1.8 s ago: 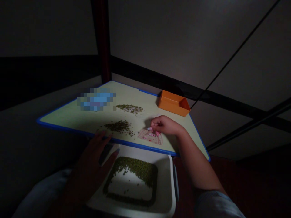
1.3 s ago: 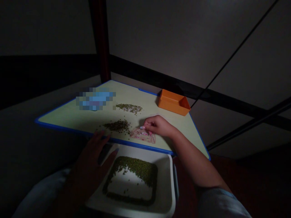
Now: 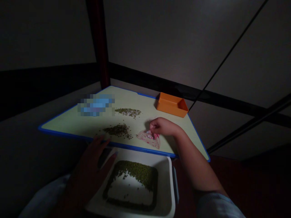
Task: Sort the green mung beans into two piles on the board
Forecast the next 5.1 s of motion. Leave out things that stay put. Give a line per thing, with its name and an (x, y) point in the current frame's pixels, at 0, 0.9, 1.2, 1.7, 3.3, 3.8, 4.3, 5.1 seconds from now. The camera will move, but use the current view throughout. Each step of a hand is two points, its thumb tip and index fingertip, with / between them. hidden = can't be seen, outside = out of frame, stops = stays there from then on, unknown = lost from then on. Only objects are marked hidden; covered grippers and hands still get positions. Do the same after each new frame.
transparent pink protractor: (149, 139) (151, 135) (148, 132) (155, 121) hidden hidden hidden (141, 159)
left hand: (114, 155)/(109, 141) (110, 155)/(109, 140) (110, 155)/(108, 140) (111, 155)/(107, 140) (179, 198)/(203, 199) unknown
right hand: (151, 133)/(153, 135) (151, 129)/(152, 131) (148, 125)/(150, 127) (157, 115)/(159, 118) unknown

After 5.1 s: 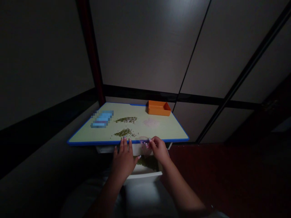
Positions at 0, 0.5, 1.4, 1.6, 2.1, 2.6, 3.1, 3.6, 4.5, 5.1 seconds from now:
transparent pink protractor: (145, 145) (147, 151) (148, 149) (148, 149) (151, 139) (142, 131) (139, 131) (143, 127) (141, 130) (146, 132)
left hand: (137, 156)/(131, 141) (135, 156)/(130, 143) (111, 146)/(105, 135) (110, 143)/(94, 135) (132, 156)/(123, 143) (132, 157)/(123, 144) (133, 157)/(125, 146) (133, 157)/(124, 146) (134, 158)/(125, 146) (139, 157)/(130, 145)
right hand: (150, 140)/(150, 145) (151, 142)/(152, 147) (153, 141)/(153, 146) (153, 141)/(153, 146) (153, 131)/(154, 142) (144, 123)/(146, 128) (142, 125)/(144, 129) (146, 122)/(148, 127) (143, 125)/(146, 128) (148, 127)/(151, 130)

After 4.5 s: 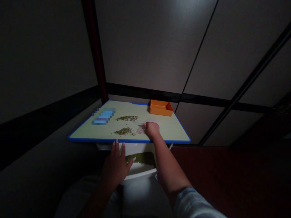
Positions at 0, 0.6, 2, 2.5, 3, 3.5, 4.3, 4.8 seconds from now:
transparent pink protractor: (141, 130) (146, 132) (145, 135) (145, 135) (146, 135) (145, 135) (146, 133) (150, 135)
left hand: (132, 158)/(124, 145) (138, 157)/(130, 144) (137, 157)/(128, 144) (137, 157)/(128, 144) (138, 157)/(128, 143) (138, 157)/(128, 144) (135, 153)/(129, 140) (138, 156)/(133, 140)
right hand: (143, 124)/(146, 127) (148, 126)/(151, 130) (147, 129)/(149, 133) (148, 128)/(150, 133) (147, 128)/(150, 133) (147, 128)/(149, 133) (150, 127)/(152, 133) (152, 129)/(155, 135)

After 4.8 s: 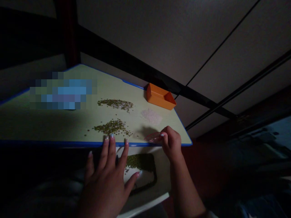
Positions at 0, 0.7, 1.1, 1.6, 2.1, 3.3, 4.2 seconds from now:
transparent pink protractor: (155, 138) (147, 131) (144, 135) (147, 129) (150, 124) (150, 121) (139, 125)
right hand: (161, 131)/(161, 139) (151, 126)/(154, 131) (151, 126)/(151, 133) (154, 125)/(155, 130) (157, 120)/(158, 125) (157, 117)/(158, 123) (146, 120)/(147, 125)

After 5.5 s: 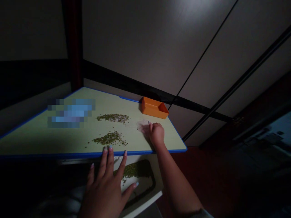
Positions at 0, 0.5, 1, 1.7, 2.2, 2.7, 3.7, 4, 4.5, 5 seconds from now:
transparent pink protractor: (144, 128) (144, 128) (141, 127) (137, 134) (138, 141) (134, 137) (130, 143) (130, 143) (133, 144) (133, 146)
left hand: (131, 180)/(126, 155) (131, 180)/(124, 155) (131, 180)/(126, 156) (131, 185)/(122, 155) stops
right hand: (150, 123)/(150, 129) (149, 123)/(151, 127) (145, 123)/(148, 127) (140, 127)/(142, 131) (139, 134)/(143, 137) (138, 130)/(140, 135) (135, 133)/(138, 141) (135, 134)/(138, 140) (136, 135)/(140, 142) (137, 136)/(140, 143)

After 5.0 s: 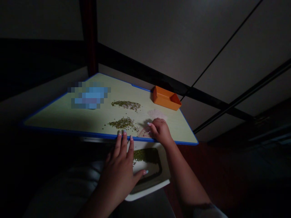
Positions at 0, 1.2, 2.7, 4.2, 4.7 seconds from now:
transparent pink protractor: (145, 133) (144, 128) (151, 121) (145, 129) (150, 124)
right hand: (148, 123)/(151, 131) (149, 121)/(152, 129) (156, 116)/(158, 122) (149, 122)/(152, 129) (155, 119)/(156, 125)

